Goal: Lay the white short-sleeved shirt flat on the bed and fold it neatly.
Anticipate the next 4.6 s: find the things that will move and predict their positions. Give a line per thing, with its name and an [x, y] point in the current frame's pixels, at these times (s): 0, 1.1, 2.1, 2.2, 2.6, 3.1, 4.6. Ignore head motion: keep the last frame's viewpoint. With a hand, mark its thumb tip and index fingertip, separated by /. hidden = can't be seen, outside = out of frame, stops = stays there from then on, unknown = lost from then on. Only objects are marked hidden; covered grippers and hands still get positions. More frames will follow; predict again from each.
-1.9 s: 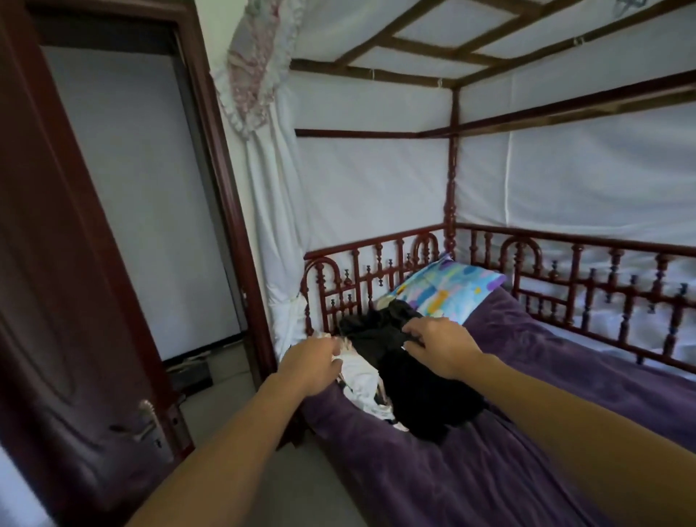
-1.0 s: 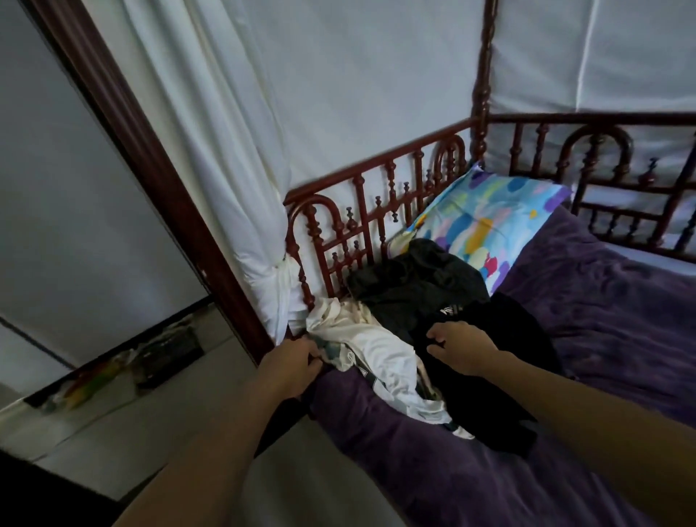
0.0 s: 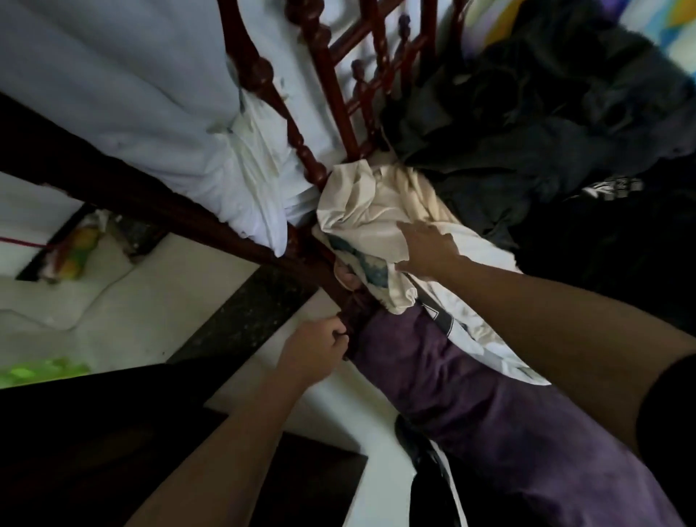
white T-shirt with black letter print: [419, 266] [466, 284] [476, 304] [474, 301] [561, 298] hidden hidden
left hand: [345, 334]/[345, 328] [429, 245]/[429, 233] [406, 259]/[409, 247] [401, 262]/[401, 253] [440, 174]/[465, 187] unknown
right hand: [400, 263]/[403, 231] [485, 235]/[494, 216] [533, 342]/[529, 332] [562, 327]/[553, 318] outside unknown

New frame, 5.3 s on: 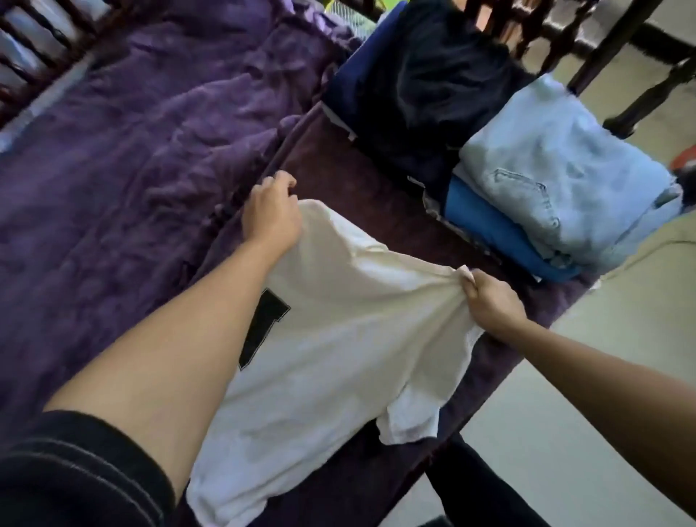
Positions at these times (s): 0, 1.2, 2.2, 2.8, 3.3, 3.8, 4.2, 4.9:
white T-shirt with black letter print: [326, 348] [288, 388] [285, 366] [291, 356] [295, 400] [298, 376] [289, 377] [300, 372]
left hand: [288, 197]/[292, 187] [160, 385]/[133, 382] [170, 421]/[143, 424] [189, 521]/outside outside outside/[282, 502] outside/[281, 499] outside/[272, 522]
right hand: [463, 274]/[469, 290] [321, 344]/[313, 334] [263, 313]/[251, 295] [381, 432]/[348, 413] [443, 459]/[435, 460] [434, 407]/[422, 403] [391, 393]/[377, 366] [453, 446]/[430, 385]

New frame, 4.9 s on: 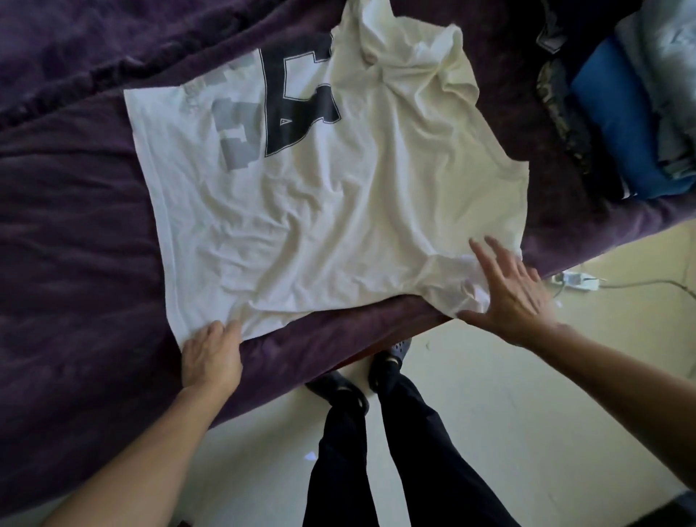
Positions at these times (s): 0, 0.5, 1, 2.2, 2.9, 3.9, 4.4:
white T-shirt with black letter print: [332, 185] [315, 181] [316, 119] [334, 123] [337, 97] [313, 65] [251, 100]
left hand: [225, 346]/[234, 325] [172, 345]/[185, 340] [103, 113]/[120, 113] [286, 137]/[283, 119] [192, 109]/[186, 113] [262, 152]/[259, 139] [236, 158]/[232, 143]
right hand: [463, 318]/[471, 247] [475, 206]/[464, 212] outside [386, 27]/[391, 31] outside outside [292, 57]/[303, 56]

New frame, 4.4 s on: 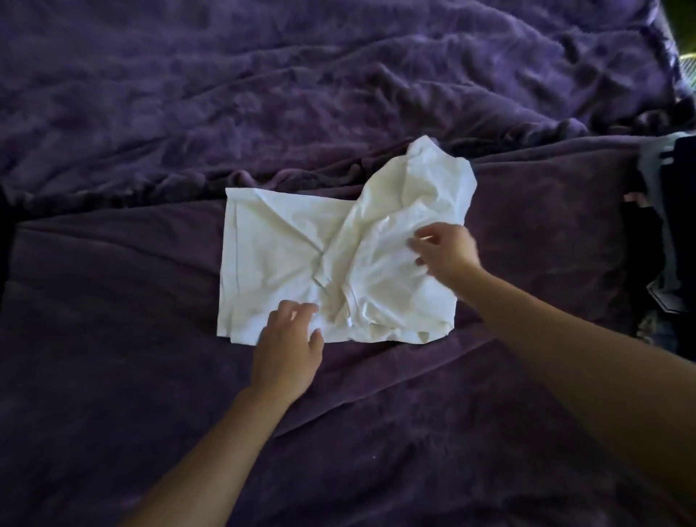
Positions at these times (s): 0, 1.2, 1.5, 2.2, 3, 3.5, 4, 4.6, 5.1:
white T-shirt with black letter print: [348, 261] [352, 266] [335, 266] [245, 271] [345, 398] outside outside outside outside
left hand: [316, 327]/[316, 305] [372, 319]/[394, 292] [313, 315]/[321, 294] [240, 272]/[229, 246] [323, 357]/[312, 326] outside outside outside outside
right hand: [405, 242]/[413, 236] [425, 263]/[435, 261] [401, 251]/[416, 243] [321, 267]/[338, 234] [380, 369]/[395, 336] outside outside outside outside

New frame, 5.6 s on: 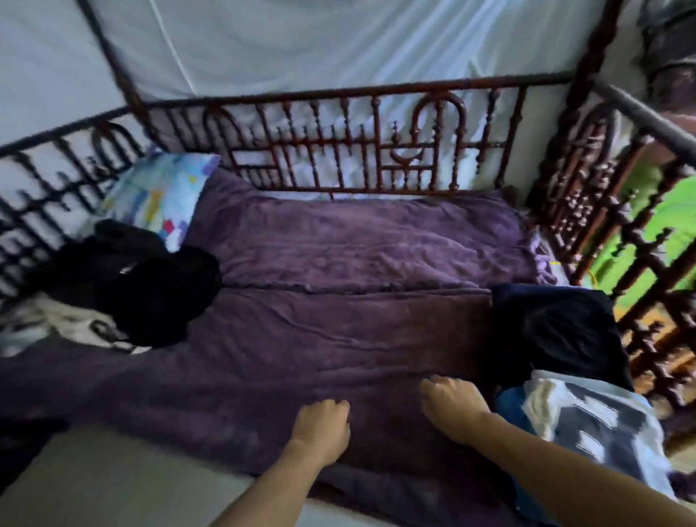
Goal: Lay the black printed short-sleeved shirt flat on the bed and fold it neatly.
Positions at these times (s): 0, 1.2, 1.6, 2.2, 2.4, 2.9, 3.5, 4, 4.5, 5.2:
black shirt with green and white print: [165, 296] [165, 296] [165, 296] [163, 296] [153, 308] [133, 322] [141, 349] [116, 322] [77, 252] outside
left hand: [347, 418]/[342, 411] [54, 354]/[58, 356] [70, 347]/[72, 350] [116, 289]/[116, 274] [122, 306]/[131, 303] [41, 367]/[50, 367] [137, 311]/[148, 301] [90, 300]/[86, 297] [36, 243]/[39, 237] outside
right hand: [421, 394]/[422, 391] [134, 326]/[141, 323] [139, 332]/[143, 331] [122, 352]/[131, 352] [119, 369]/[129, 373] [144, 304]/[162, 297] [173, 340]/[174, 344] [164, 305]/[160, 300] [82, 186]/[68, 177] [18, 130]/[6, 123]

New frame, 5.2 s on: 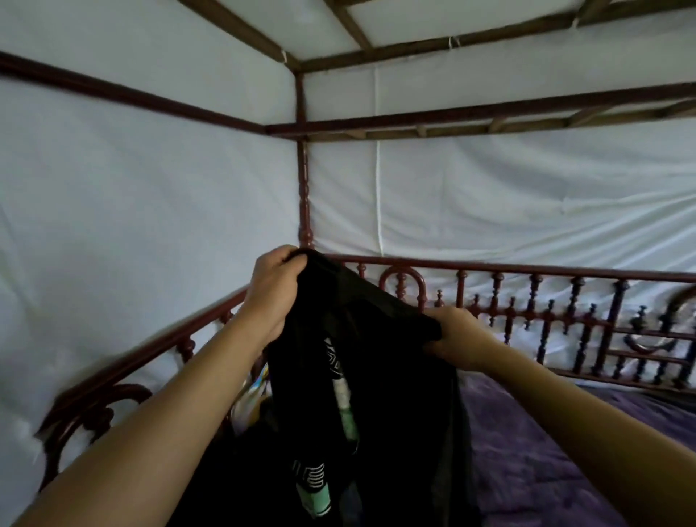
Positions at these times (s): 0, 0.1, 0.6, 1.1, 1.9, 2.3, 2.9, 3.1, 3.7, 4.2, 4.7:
black shirt with green and white print: [370, 402] [364, 389] [395, 384] [391, 390] [422, 496] outside outside outside outside outside outside
left hand: [306, 259]/[320, 262] [284, 236]/[297, 242] [311, 292]/[315, 296] [288, 264]/[291, 283] [375, 402]/[352, 383] [527, 423]/[536, 424] outside outside outside outside outside
right hand: [423, 347]/[426, 341] [448, 339]/[454, 345] [426, 218]/[426, 229] [486, 282]/[492, 284] [600, 469]/[605, 467] outside outside outside outside outside outside

